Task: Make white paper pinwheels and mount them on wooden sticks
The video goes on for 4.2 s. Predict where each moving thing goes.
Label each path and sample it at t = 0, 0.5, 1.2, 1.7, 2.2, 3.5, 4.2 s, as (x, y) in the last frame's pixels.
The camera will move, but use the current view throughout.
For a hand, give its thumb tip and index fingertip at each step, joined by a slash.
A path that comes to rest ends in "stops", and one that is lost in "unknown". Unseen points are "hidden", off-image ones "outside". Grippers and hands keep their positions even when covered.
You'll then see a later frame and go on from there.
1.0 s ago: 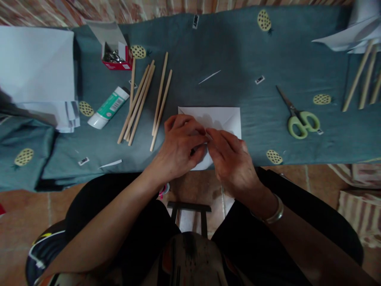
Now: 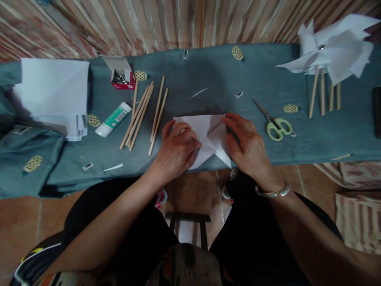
white paper pinwheel: (205, 140) (201, 136) (201, 138) (201, 138) (198, 140) (200, 137) (205, 128)
left hand: (197, 149)/(202, 150) (198, 149)/(202, 149) (197, 149)/(203, 149) (196, 148)/(201, 143) (182, 144)/(179, 129) (203, 144)/(199, 132) (203, 133)/(199, 125)
right hand: (227, 137)/(217, 122) (212, 147)/(201, 146) (213, 155)/(200, 149) (208, 152)/(199, 150) (209, 151)/(200, 149) (200, 166)/(199, 146) (239, 120)/(238, 111)

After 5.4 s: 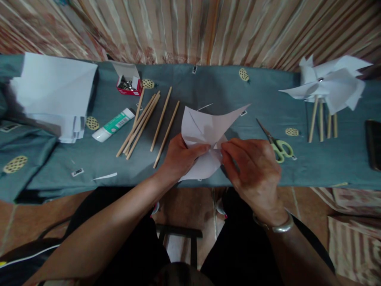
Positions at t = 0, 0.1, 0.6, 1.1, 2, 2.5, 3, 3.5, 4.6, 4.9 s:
white paper pinwheel: (207, 142) (207, 143) (208, 143) (211, 144) (213, 146) (214, 149) (217, 147) (217, 148) (215, 150) (214, 150)
left hand: (212, 147)/(208, 141) (212, 148)/(208, 142) (209, 147)/(206, 139) (210, 151)/(210, 141) (210, 154)/(208, 143) (212, 157)/(210, 147) (215, 155)/(212, 143) (219, 158)/(213, 146) (220, 160)/(212, 149) (217, 160)/(211, 149)
right hand: (226, 155)/(218, 147) (223, 155)/(216, 147) (232, 151)/(226, 142) (233, 159)/(225, 143) (242, 162)/(227, 155) (240, 169)/(230, 165) (230, 160)/(223, 163) (228, 160)/(222, 162) (226, 160)/(222, 163) (225, 160)/(221, 162)

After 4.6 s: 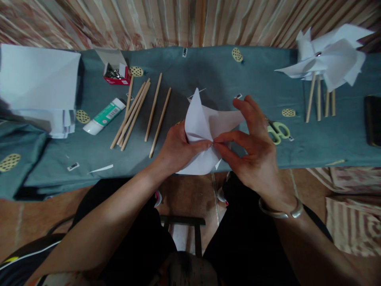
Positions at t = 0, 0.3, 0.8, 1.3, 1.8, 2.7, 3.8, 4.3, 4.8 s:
white paper pinwheel: (208, 134) (208, 134) (207, 135) (206, 126) (208, 130) (211, 131) (213, 154) (208, 154) (206, 153)
left hand: (214, 143)/(207, 134) (211, 144)/(206, 134) (212, 145)/(207, 133) (209, 134)/(204, 125) (211, 141)/(205, 129) (209, 141)/(206, 133) (214, 162)/(212, 155) (213, 159)/(213, 149) (212, 159)/(214, 146)
right hand: (220, 143)/(216, 146) (219, 143)/(216, 145) (219, 143)/(214, 142) (221, 138)/(226, 122) (210, 138)/(216, 126) (210, 140)/(213, 138) (229, 135)/(217, 136) (226, 147)/(215, 148) (223, 154)/(215, 153)

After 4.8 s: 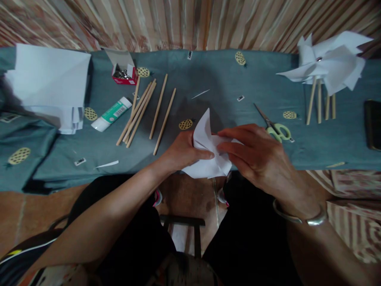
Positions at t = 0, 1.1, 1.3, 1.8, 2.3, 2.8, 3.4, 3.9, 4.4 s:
white paper pinwheel: (209, 151) (213, 129) (215, 129) (216, 129) (217, 129) (230, 118) (246, 82) (240, 77) (231, 81)
left hand: (215, 157)/(217, 144) (212, 140)/(208, 129) (212, 139)/(209, 129) (210, 139)/(208, 130) (214, 138)/(208, 129) (225, 126)/(219, 116) (252, 115)/(231, 90) (238, 87)/(223, 86) (227, 87)/(213, 87)
right hand: (226, 152)/(218, 151) (259, 139)/(245, 102) (223, 145)/(225, 115) (213, 138)/(219, 132) (217, 136)/(220, 122) (227, 124)/(231, 114) (244, 94)/(249, 86) (237, 86)/(248, 74) (251, 93)/(242, 89)

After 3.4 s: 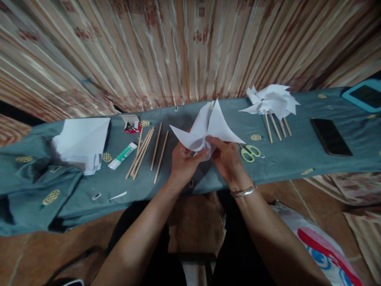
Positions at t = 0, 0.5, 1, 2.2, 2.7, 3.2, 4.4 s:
white paper pinwheel: (207, 130) (203, 127) (199, 131) (201, 150) (200, 155) (198, 159) (198, 161)
left hand: (212, 149)/(200, 134) (203, 133)/(196, 132) (197, 134)/(190, 133) (204, 150)/(197, 143) (204, 157)/(198, 146) (203, 160)/(197, 151) (203, 164)/(200, 154)
right hand: (207, 137)/(210, 132) (202, 133)/(207, 126) (208, 137)/(206, 134) (217, 157)/(206, 152) (217, 158)/(203, 153) (213, 163)/(200, 157) (209, 167)/(202, 165)

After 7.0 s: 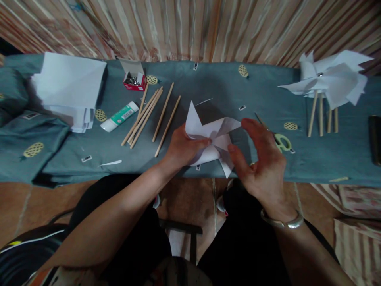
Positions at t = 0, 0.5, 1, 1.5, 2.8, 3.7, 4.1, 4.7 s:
right hand: (230, 149)/(238, 124) (220, 141)/(222, 131) (213, 143)/(221, 131) (211, 141)/(219, 131) (212, 142)/(217, 133) (210, 142)/(215, 135) (212, 138)/(217, 132) (213, 136)/(218, 130)

